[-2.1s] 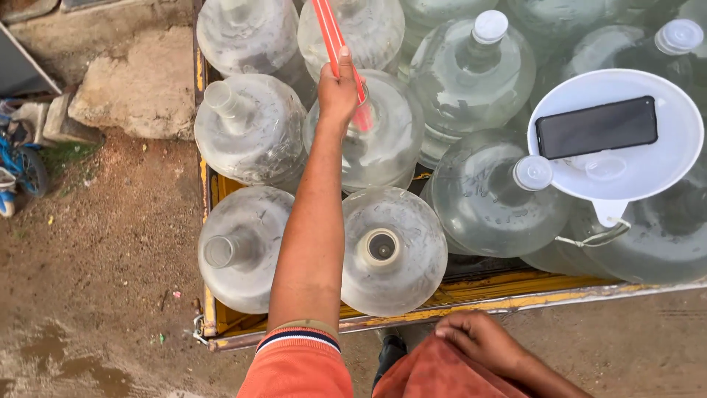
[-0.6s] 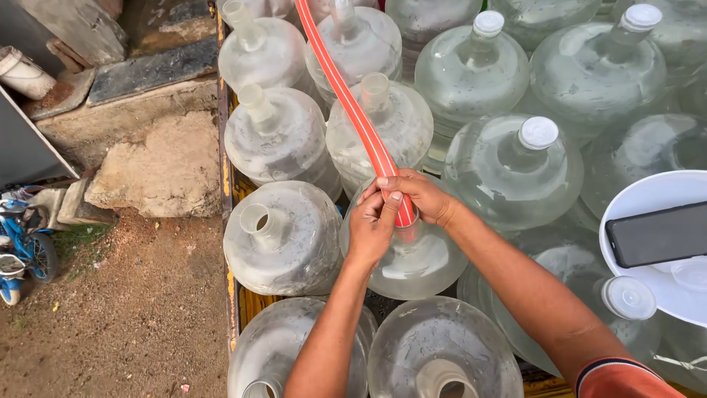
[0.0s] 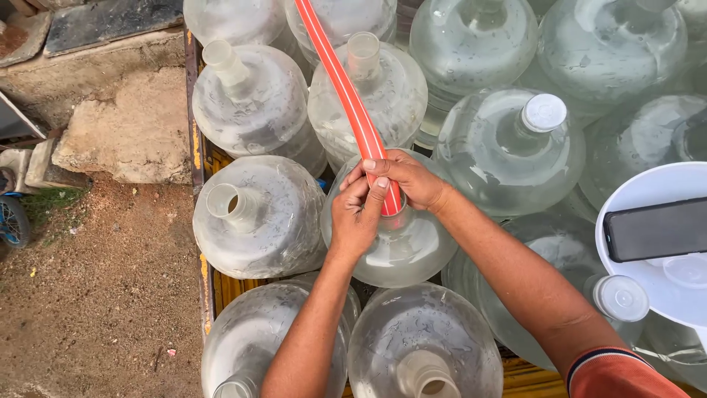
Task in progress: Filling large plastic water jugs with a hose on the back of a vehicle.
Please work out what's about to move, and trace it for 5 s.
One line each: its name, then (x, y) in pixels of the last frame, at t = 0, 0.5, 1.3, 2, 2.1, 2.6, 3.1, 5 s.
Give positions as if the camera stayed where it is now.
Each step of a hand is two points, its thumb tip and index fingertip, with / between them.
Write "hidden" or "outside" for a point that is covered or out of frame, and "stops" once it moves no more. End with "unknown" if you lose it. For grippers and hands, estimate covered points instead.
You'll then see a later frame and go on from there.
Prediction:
red hose with white stripes: (350, 99) (349, 101) (356, 105) (361, 107) (359, 109) (357, 101) (340, 86) (338, 67)
left hand: (383, 182)/(389, 181) (383, 183)/(389, 183) (386, 185)/(392, 183) (388, 188)/(392, 187) (386, 188)/(391, 185) (383, 188)/(389, 184) (362, 186)/(370, 186) (367, 173)/(377, 176)
right hand: (369, 162)/(352, 180) (369, 163)/(354, 180) (372, 164)/(356, 179) (376, 167)/(357, 183) (373, 168)/(355, 184) (369, 168)/(352, 184) (465, 238)/(465, 220) outside/(366, 378)

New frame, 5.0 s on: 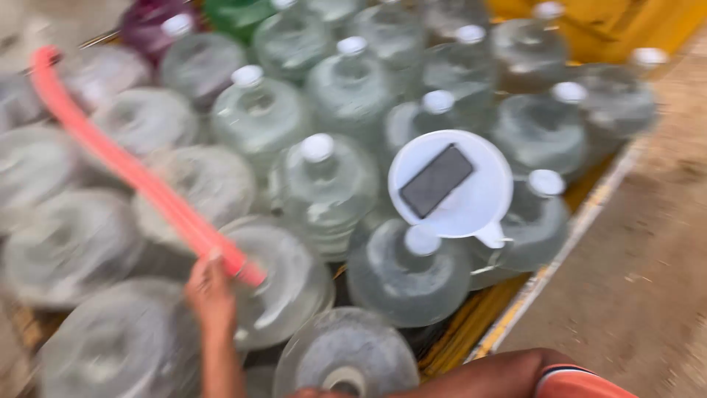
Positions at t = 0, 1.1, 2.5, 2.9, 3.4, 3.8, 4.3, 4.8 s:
red hose with white stripes: (141, 180) (163, 187) (168, 190) (160, 187) (157, 183) stops
left hand: (215, 256)/(228, 255) (240, 239)/(250, 233) (229, 247)/(233, 230) stops
right hand: outside (197, 216)/(214, 190) (177, 231)/(200, 230) stops

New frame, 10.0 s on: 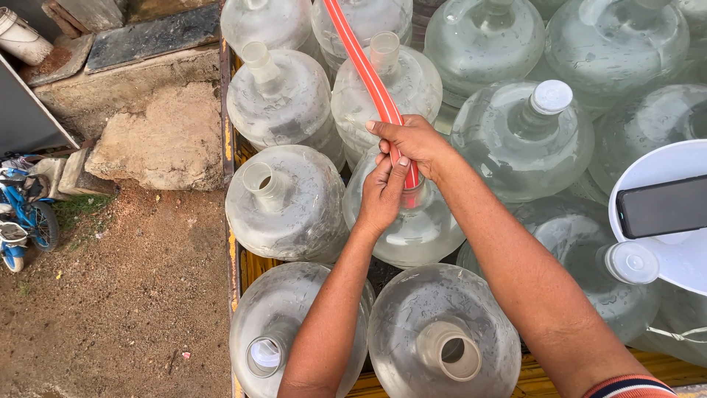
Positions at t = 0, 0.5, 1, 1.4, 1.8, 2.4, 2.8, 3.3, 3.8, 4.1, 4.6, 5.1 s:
left hand: (403, 160)/(412, 156) (402, 161)/(413, 154) (402, 161)/(413, 154) (403, 162)/(413, 156) (404, 163)/(415, 158) (404, 164)/(414, 159) (403, 164)/(413, 157) (403, 164)/(414, 160) (392, 167)/(407, 156) (416, 193)/(411, 158) (423, 192)/(413, 155) (428, 190)/(416, 156)
right hand: (370, 126)/(382, 139) (370, 126)/(380, 138) (369, 126)/(381, 139) (371, 127)/(382, 141) (371, 128)/(380, 139) (373, 128)/(381, 140) (373, 128)/(382, 141) (374, 128)/(384, 141) (377, 125)/(381, 138) (395, 168)/(382, 142) (407, 136)/(385, 147) (398, 139)/(387, 152)

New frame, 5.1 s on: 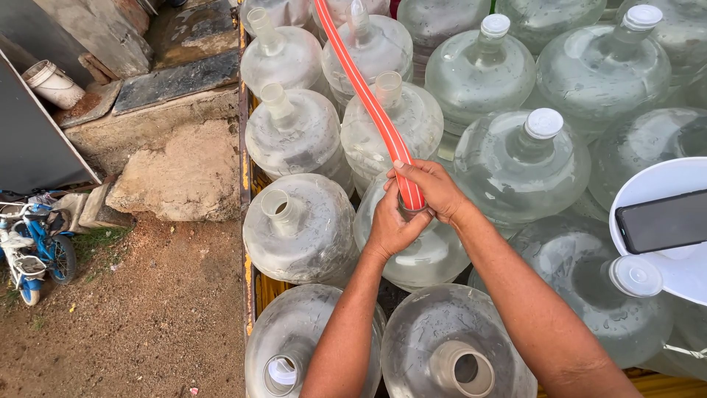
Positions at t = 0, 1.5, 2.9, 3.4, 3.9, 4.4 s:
left hand: (430, 211)/(417, 179) (433, 217)/(422, 183) (395, 194)/(412, 179) stops
right hand: (398, 164)/(389, 176) (411, 198)/(393, 179) (377, 140)/(381, 148) (387, 126)/(382, 151) (395, 118)/(385, 151) (390, 127)/(384, 153)

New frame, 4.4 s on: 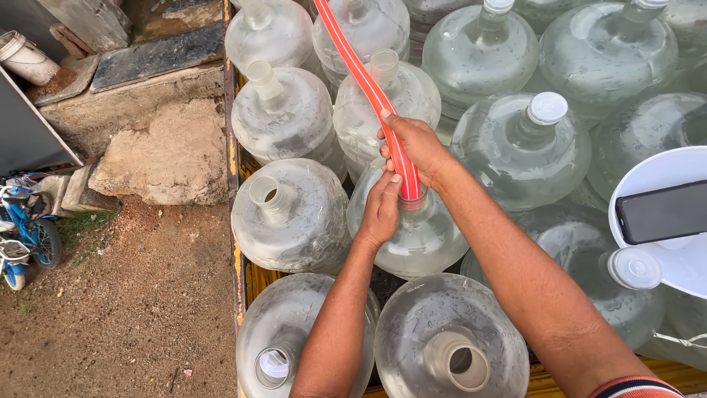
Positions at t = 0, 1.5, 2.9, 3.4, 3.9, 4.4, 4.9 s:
red hose with white stripes: (373, 92) (366, 99) (367, 105) (364, 106) (388, 108) (399, 96) (403, 108)
left hand: (394, 177)/(404, 159) (403, 183)/(409, 165) (400, 177)/(405, 162) (394, 182)/(403, 162) (404, 186)/(409, 169) (472, 288)/(446, 253) outside
right hand: (389, 108)/(381, 136) (375, 126)/(379, 146) (368, 144)/(388, 149) (370, 147)/(389, 150) (386, 150)/(401, 149) (397, 138)/(404, 137) (396, 135)/(404, 135)

